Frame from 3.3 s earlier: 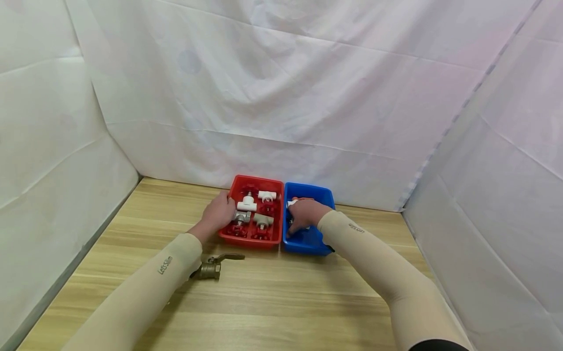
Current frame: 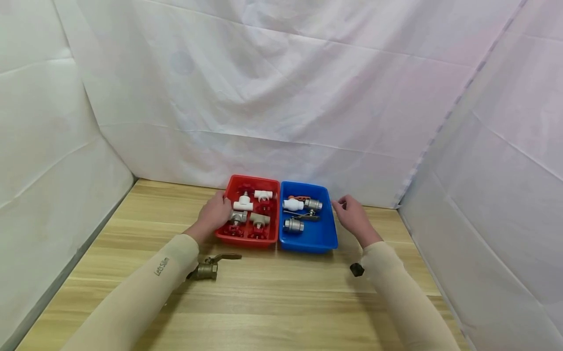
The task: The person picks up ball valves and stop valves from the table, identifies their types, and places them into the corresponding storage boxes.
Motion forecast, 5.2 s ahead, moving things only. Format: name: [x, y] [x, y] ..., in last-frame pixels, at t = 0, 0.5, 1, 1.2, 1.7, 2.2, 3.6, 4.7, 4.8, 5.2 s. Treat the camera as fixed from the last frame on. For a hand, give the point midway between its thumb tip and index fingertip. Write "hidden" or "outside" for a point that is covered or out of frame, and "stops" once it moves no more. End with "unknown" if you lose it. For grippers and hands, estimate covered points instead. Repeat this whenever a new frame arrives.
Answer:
brass ball valve with lever handle: [207, 269] [207, 269] [207, 269] [207, 269] [207, 269] [207, 269] [207, 269] [216, 268] stops

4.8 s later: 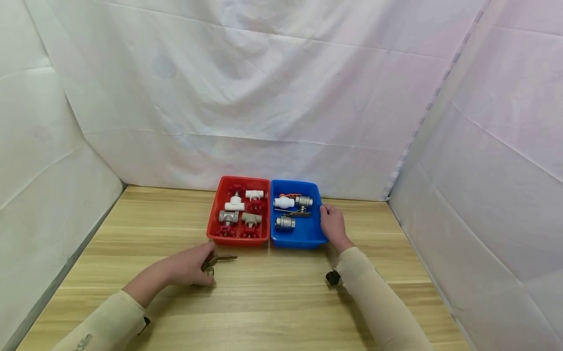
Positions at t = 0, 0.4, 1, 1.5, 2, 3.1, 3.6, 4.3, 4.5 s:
brass ball valve with lever handle: [208, 267] [210, 269] [212, 272] [213, 271] [217, 268] [223, 261] [230, 255] [238, 245] [242, 242]
left hand: [215, 274] [220, 277] [221, 280] [224, 279] [228, 274] [236, 264] [243, 259] [250, 248] [254, 245]

